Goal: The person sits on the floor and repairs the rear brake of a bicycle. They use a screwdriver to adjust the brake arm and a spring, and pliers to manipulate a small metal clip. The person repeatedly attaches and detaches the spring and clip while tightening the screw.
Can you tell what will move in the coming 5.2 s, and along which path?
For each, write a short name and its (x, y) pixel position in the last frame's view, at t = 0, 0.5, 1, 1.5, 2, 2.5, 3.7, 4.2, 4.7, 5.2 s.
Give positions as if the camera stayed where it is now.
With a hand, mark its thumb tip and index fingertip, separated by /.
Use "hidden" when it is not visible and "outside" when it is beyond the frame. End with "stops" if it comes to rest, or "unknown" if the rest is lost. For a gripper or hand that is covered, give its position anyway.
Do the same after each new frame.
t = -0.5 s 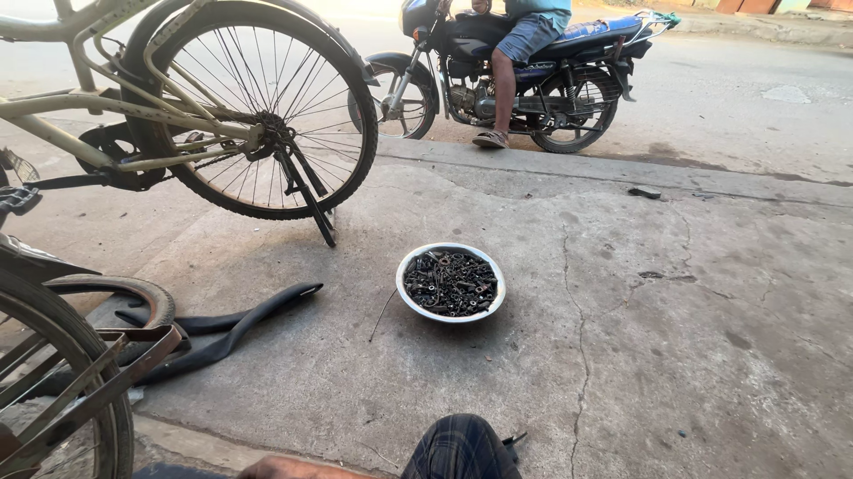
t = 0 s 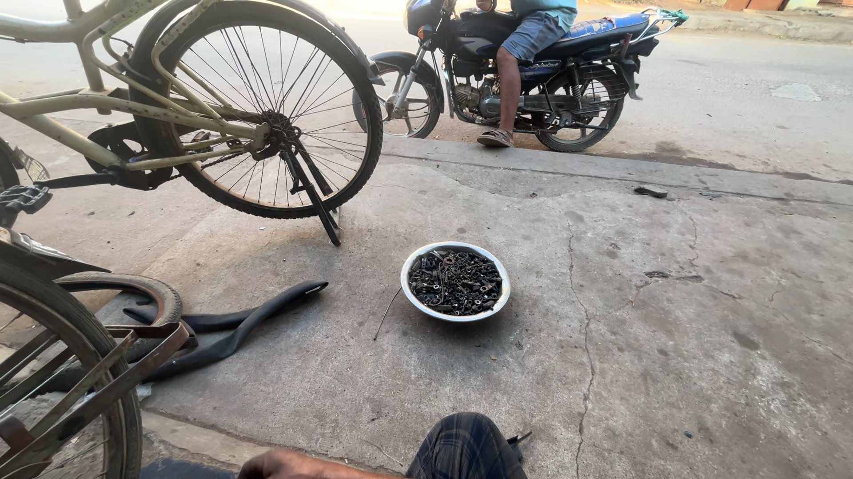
metal coil spring: hidden hidden (231, 478) outside outside outside hidden hidden outside outside
right hand: (229, 478)/outside outside outside outside outside outside outside outside outside outside

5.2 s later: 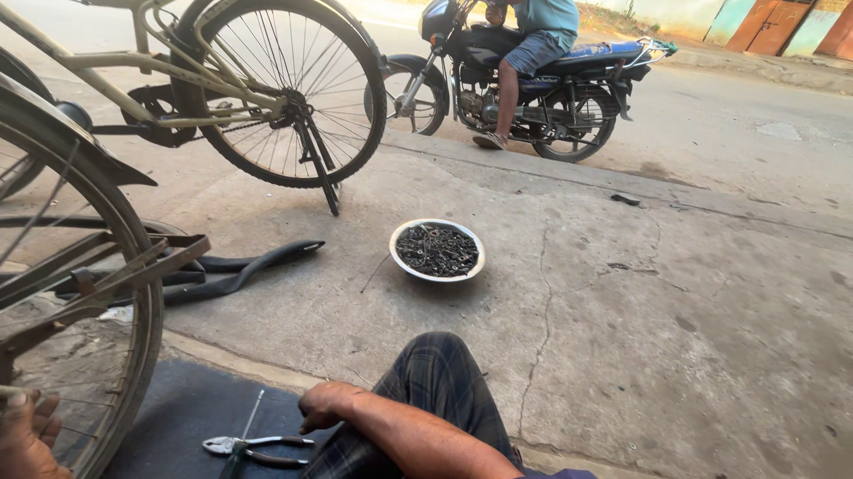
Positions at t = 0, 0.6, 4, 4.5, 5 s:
left hand: (20, 374)/(17, 372) (46, 371)/(33, 370) unknown
right hand: (293, 443)/(308, 426) (295, 456)/(306, 440) (305, 416)/(303, 417) (332, 305)/(303, 310) (293, 413)/(284, 404)

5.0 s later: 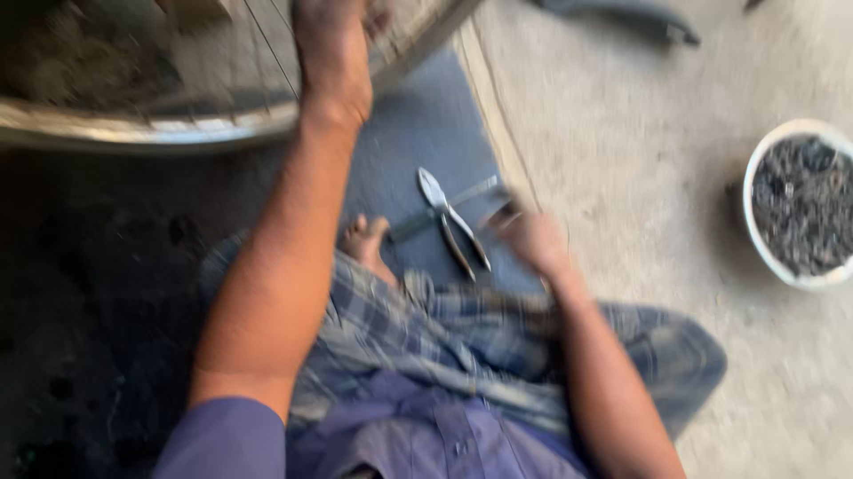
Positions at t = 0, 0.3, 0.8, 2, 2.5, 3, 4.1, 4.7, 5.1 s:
green-handled screwdriver: (439, 212) (439, 212) (441, 164) (397, 91) (371, 62) (360, 55) (389, 44) (362, 65) (367, 50)
left hand: outside outside outside outside outside (375, 6)/(399, 6) (405, 72)/(391, 18) outside outside/(382, 1)
right hand: (494, 221)/(492, 198) (404, 249)/(412, 208) (442, 206)/(449, 164) (397, 134)/(385, 107) (375, 69)/(345, 71) (349, 61)/(333, 68) (373, 49)/(381, 36) (339, 76)/(341, 66) (357, 47)/(338, 62)

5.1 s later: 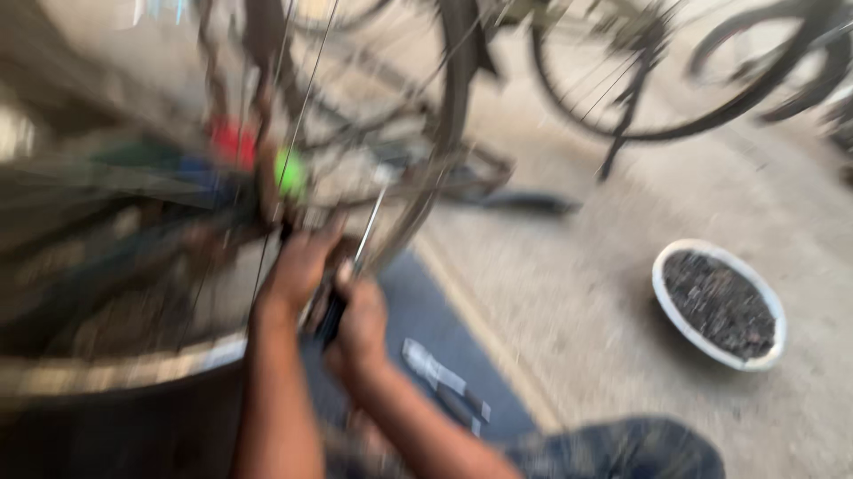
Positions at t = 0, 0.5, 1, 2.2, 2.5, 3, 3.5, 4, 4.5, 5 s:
green-handled screwdriver: (355, 269) (359, 260) (368, 255) (404, 241) (397, 244) (415, 239) (407, 234) (380, 269) (352, 283) (346, 275)
metal coil spring: (337, 231) (338, 232) (339, 231) (355, 216) (352, 216) (349, 204) (350, 197) (344, 213) (340, 227) (338, 227)
left hand: (337, 222)/(359, 235) (346, 223)/(363, 243) (368, 259)/(377, 259) (403, 250)/(405, 240) (389, 250)/(397, 247) (456, 260)/(455, 267) (440, 279)/(436, 280) (353, 251)/(356, 241) (340, 223)/(354, 225) (341, 231)/(356, 234)
right hand: (347, 267)/(333, 280) (351, 260)/(340, 254) (349, 264)/(347, 261) (387, 263)/(389, 252) (378, 260)/(382, 256) (466, 274)/(467, 280) (412, 268)/(418, 248) (380, 277)/(370, 284) (355, 289)/(337, 295) (346, 276)/(329, 281)

